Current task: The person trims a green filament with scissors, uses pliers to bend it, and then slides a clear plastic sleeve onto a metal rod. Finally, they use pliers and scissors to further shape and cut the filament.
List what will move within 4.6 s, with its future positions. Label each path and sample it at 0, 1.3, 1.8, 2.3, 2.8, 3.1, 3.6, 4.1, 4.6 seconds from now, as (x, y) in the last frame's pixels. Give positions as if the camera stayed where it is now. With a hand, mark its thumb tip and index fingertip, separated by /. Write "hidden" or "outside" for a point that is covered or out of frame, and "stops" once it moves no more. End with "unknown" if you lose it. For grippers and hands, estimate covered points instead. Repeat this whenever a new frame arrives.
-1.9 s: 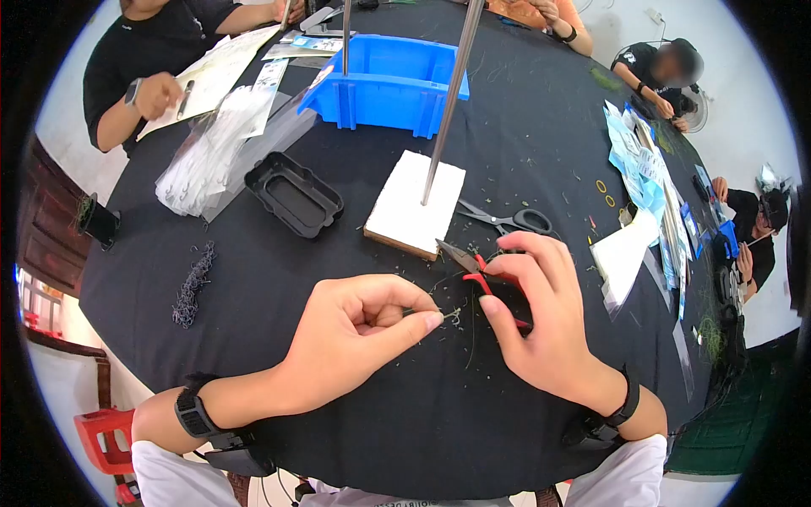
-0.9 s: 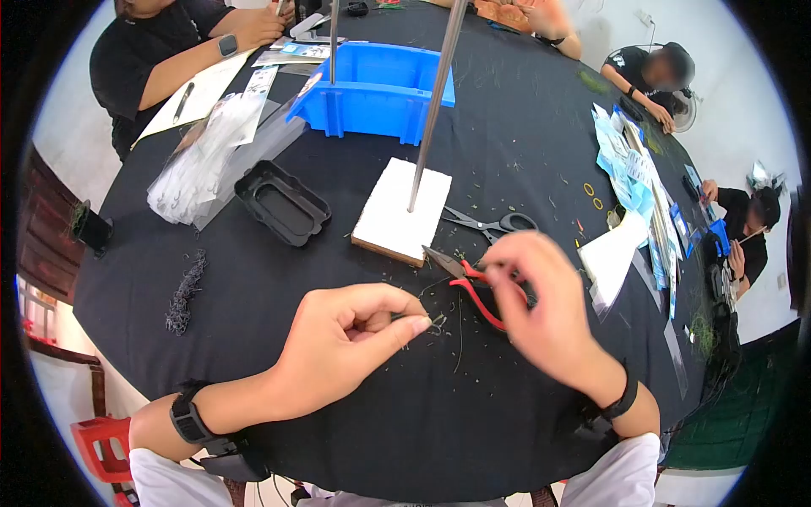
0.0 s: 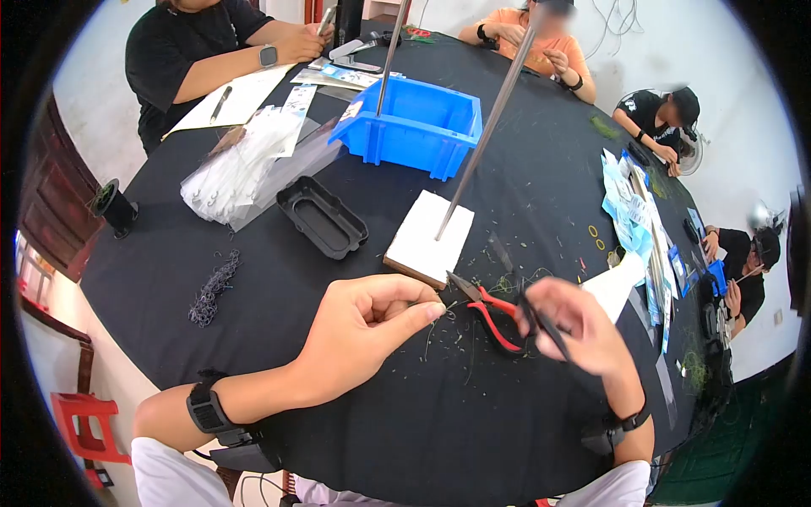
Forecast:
black scissors: (526, 304) (478, 362) (481, 362) (490, 352) (518, 273) stops
thin green filament with small hook: (449, 308) (451, 309) (448, 309) (447, 311) (460, 334) (467, 356) (463, 360) (467, 356) (453, 360)
left hand: (435, 310)/(434, 310) (435, 309)/(433, 310) (434, 310)/(428, 311) (428, 305)/(431, 306) (440, 338)/(442, 326) (453, 358)/(458, 346) (450, 362)/(456, 353) (453, 358)/(456, 349) (428, 309)/(435, 312)
right hand: (523, 341)/(524, 308) (478, 404)/(482, 373) (481, 396)/(490, 374) (484, 386)/(498, 367) (538, 295)/(540, 270) (470, 370)/(472, 355) (476, 361)/(473, 353) (475, 363)/(481, 352) (468, 373)/(473, 364)

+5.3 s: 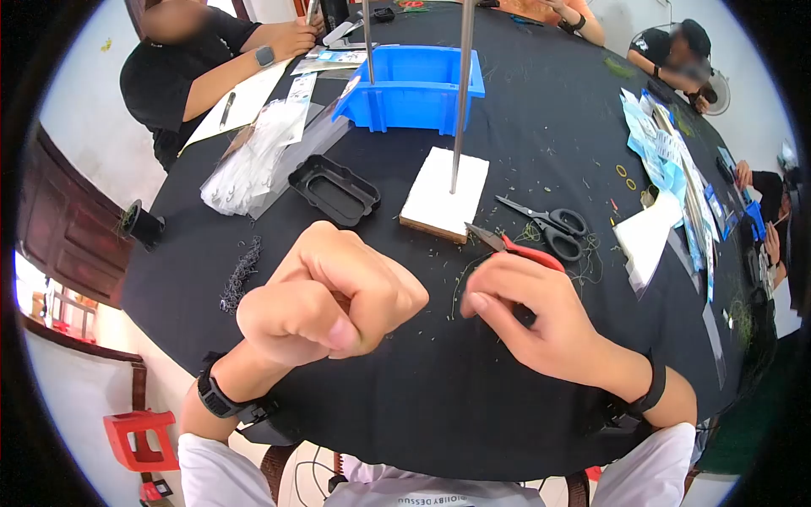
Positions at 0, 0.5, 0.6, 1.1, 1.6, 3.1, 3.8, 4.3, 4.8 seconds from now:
red-handled needle-nose pliers: (506, 247) (506, 247) (506, 247) (506, 247) (506, 247) (506, 247) (506, 247) (510, 251) (514, 263)
thin green filament with small hook: (460, 294) (421, 310) (421, 308) (455, 287) (465, 286) (471, 285) (468, 289) (449, 262) (445, 256)
left hand: (325, 354)/(332, 352) (344, 404)/(344, 386) (350, 412)/(340, 390) (463, 300)/(451, 273) (453, 279)/(462, 283) (438, 240)/(462, 246) (455, 291)/(463, 302) (441, 263)/(453, 276) (434, 259)/(448, 270)
right hand: (475, 307)/(480, 309) (423, 325)/(423, 313) (443, 310)/(434, 300) (478, 286)/(476, 279) (480, 290)/(481, 283) (491, 298)/(488, 289) (500, 278)/(499, 257) (512, 285)/(530, 265) (515, 289)/(513, 266)

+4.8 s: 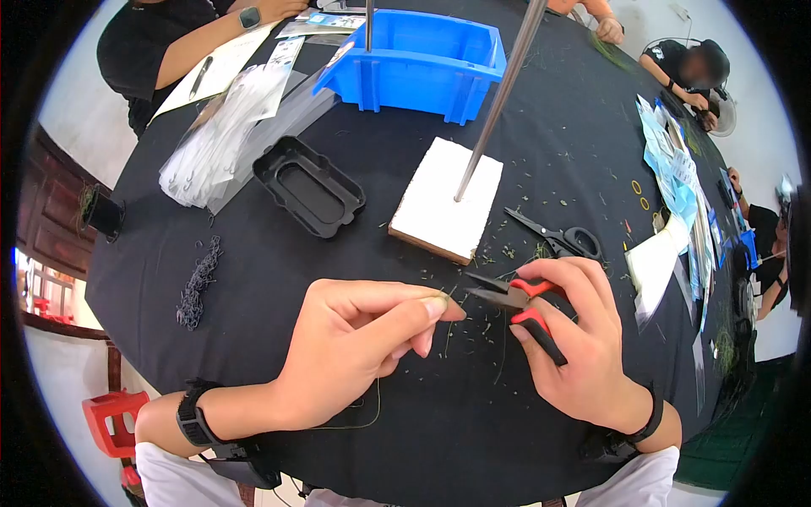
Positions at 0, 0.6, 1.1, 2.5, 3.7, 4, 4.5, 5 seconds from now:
red-handled needle-nose pliers: (526, 300) (513, 317) (523, 318) (508, 325) (502, 348) (511, 337) (509, 335) (503, 334)
left hand: (435, 304)/(450, 312) (437, 304)/(451, 312) (442, 311)/(451, 318) (435, 304)/(441, 299) (433, 323)/(436, 318) (440, 310)/(443, 302) stops
right hand: (524, 331)/(528, 308) (512, 343)/(528, 323) (506, 346)/(538, 327) (500, 351)/(504, 330) (488, 369)/(503, 354) (497, 361)/(510, 344) (494, 362)/(508, 342) (490, 363)/(503, 338)

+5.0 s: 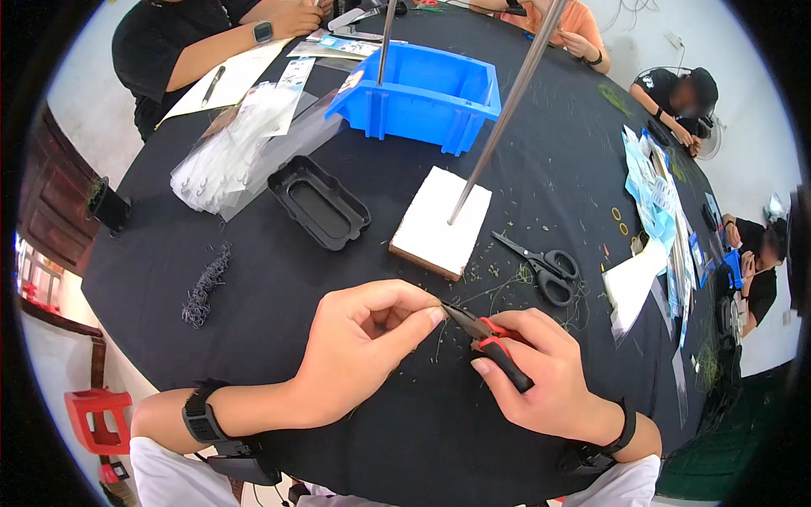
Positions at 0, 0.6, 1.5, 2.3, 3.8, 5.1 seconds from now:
red-handled needle-nose pliers: (489, 336) (492, 342) (489, 353) (483, 353) (486, 344) (493, 349)
thin green filament with small hook: (444, 308) (447, 305) (448, 306) (445, 309) (445, 311) (443, 334)
left hand: (435, 316)/(438, 315) (427, 316)/(432, 309) (428, 318)/(440, 312) (429, 326)/(443, 321) (439, 316)/(439, 319) (429, 332)/(413, 336)
right hand: (477, 364)/(488, 342) (482, 367)/(479, 363) (482, 377)/(472, 384) (473, 382)/(476, 376) (477, 371)/(480, 359) (479, 382)/(494, 357)

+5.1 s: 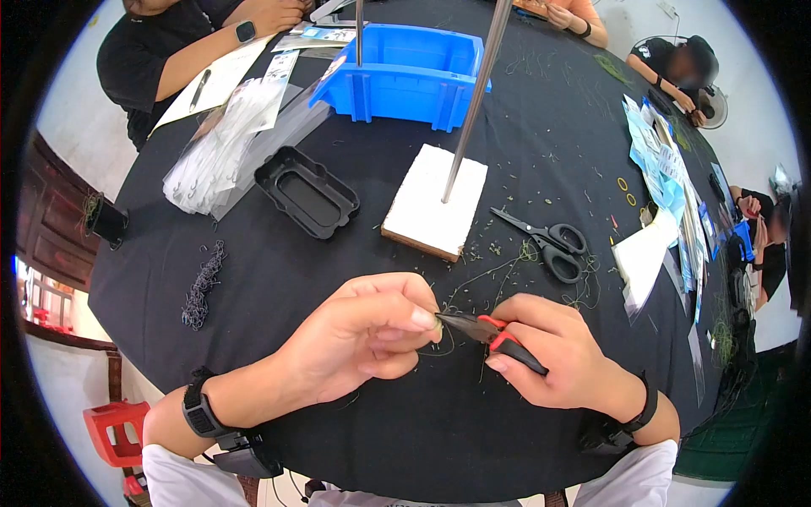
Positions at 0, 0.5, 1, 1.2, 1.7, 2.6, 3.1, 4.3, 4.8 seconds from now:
red-handled needle-nose pliers: (495, 333) (490, 325) (502, 310) (500, 305) (506, 298) (500, 315) stops
thin green filament with small hook: (438, 321) (433, 305) (437, 285) (434, 284) (438, 287) (444, 288) (440, 284) (442, 287) (444, 294)
left hand: (421, 319)/(404, 324) (423, 305)/(403, 314) (420, 290)/(420, 296) (419, 289)/(422, 297) (422, 288)/(414, 299) (433, 290)/(435, 302) (428, 288)/(432, 298) (429, 289)/(434, 297) (427, 296)/(433, 297)
right hand: (482, 370)/(497, 342) (482, 361)/(495, 331) (485, 347)/(504, 318) (487, 340)/(504, 311) (501, 327)/(513, 296) (491, 337)/(510, 323) (493, 335)/(510, 320) (489, 339)/(511, 318) (487, 341)/(502, 323)

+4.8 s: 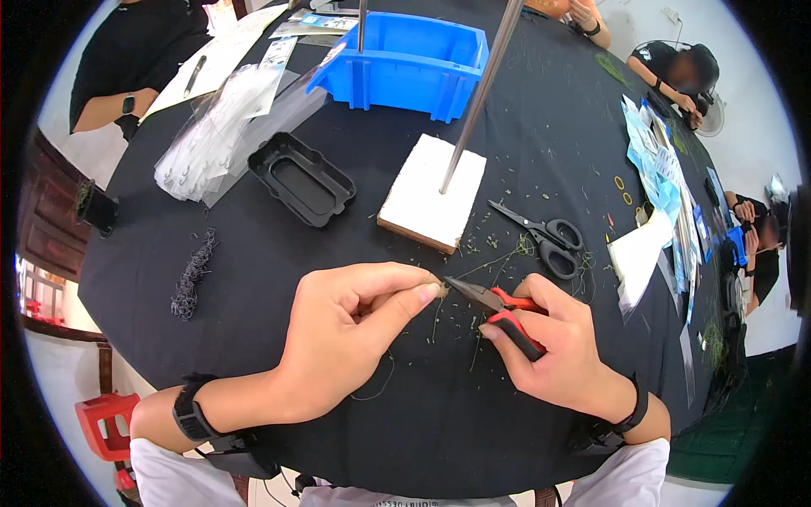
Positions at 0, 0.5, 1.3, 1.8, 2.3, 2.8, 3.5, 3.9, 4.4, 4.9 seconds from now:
red-handled needle-nose pliers: (501, 307) (499, 299) (530, 320) (529, 334) (533, 301) (488, 314) (486, 319) (499, 300) (497, 297) (502, 308)
thin green filament with small hook: (442, 286) (441, 283) (468, 335) (471, 335) (447, 291) (439, 284) (434, 290) (434, 276) (440, 286) (442, 290)
left hand: (425, 289)/(430, 290) (424, 288)/(429, 289) (450, 341)/(455, 331) (458, 344)/(458, 335) (427, 295)/(430, 294) (421, 291)/(420, 286) (423, 297)/(424, 294) (419, 280)/(424, 282) (424, 289)/(432, 292) (425, 292)/(433, 295)
right hand: (484, 335)/(499, 317) (481, 333)/(498, 321) (484, 341)/(487, 315) (490, 340)/(487, 326) (505, 317)/(508, 298) (478, 346)/(484, 324) (479, 354)/(498, 337) (492, 330)/(508, 306) (499, 326)/(510, 303) (481, 339)/(515, 326)

